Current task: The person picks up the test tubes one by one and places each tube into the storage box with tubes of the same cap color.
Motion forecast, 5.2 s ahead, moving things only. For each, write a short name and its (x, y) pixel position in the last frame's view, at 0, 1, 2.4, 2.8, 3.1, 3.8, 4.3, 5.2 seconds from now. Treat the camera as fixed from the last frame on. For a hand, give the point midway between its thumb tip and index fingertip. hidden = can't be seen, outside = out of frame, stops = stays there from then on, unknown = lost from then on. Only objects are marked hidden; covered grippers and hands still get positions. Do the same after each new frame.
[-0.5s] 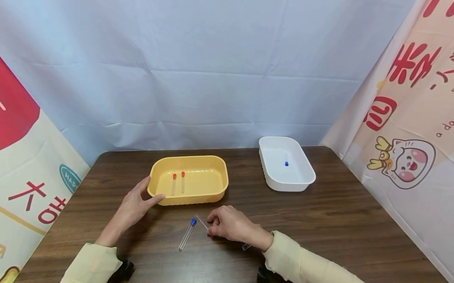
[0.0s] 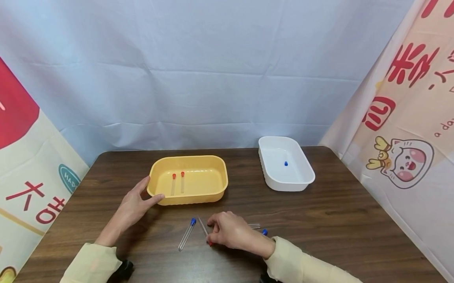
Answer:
red-capped clear test tube: (205, 231) (205, 235) (205, 235) (205, 234) (205, 233) (207, 233) (205, 231) (204, 211)
right hand: (212, 232) (209, 232) (207, 234) (207, 234) (207, 233) (208, 234) (207, 232) (206, 212)

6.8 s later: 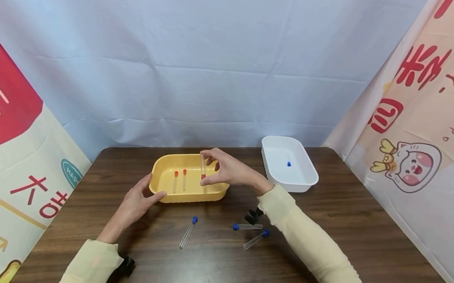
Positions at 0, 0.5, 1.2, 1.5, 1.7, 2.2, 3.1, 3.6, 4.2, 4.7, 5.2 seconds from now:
red-capped clear test tube: (203, 167) (200, 164) (195, 166) (194, 168) (194, 171) (193, 174) (192, 177) stops
right hand: (206, 169) (203, 165) (199, 167) (197, 169) (197, 170) (195, 174) (195, 180) (195, 181) (199, 168) (208, 159) (217, 158)

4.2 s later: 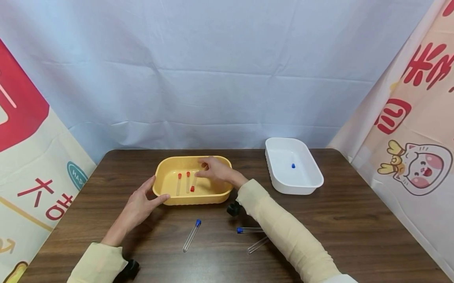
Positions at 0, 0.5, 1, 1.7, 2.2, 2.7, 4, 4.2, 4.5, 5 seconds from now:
right hand: (202, 170) (211, 161) (220, 160) (243, 166) (257, 172) (271, 180) (322, 174) (325, 174) (321, 176) (321, 179)

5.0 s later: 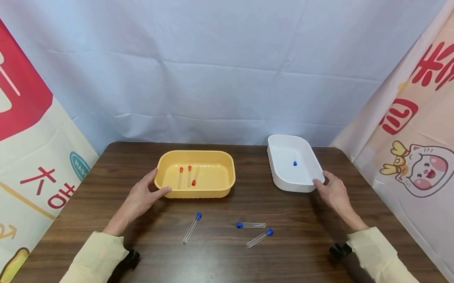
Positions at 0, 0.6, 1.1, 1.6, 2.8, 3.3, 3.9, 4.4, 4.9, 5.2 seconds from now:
white plastic storage box: (295, 164) (290, 167) (285, 169) (282, 173) stops
right hand: (322, 177) (323, 174) (321, 172) (318, 169) (311, 163) (318, 169) (317, 185) (312, 187) (315, 183) (314, 180)

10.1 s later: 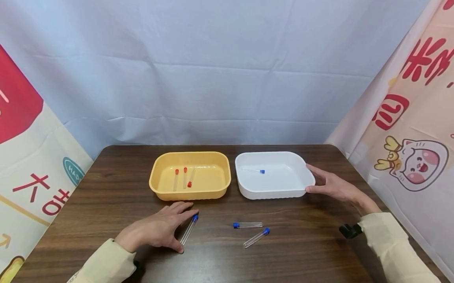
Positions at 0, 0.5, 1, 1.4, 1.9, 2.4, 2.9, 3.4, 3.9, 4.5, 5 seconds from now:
blue-capped clear test tube: (189, 230) (189, 232) (193, 229) (211, 219) (231, 198) (247, 175) (257, 169) (267, 171) (270, 173) (269, 177) (270, 177)
left hand: (197, 230) (197, 232) (201, 228) (219, 219) (241, 198) (254, 177) (263, 170) (274, 173) (277, 175) (276, 175) (276, 165)

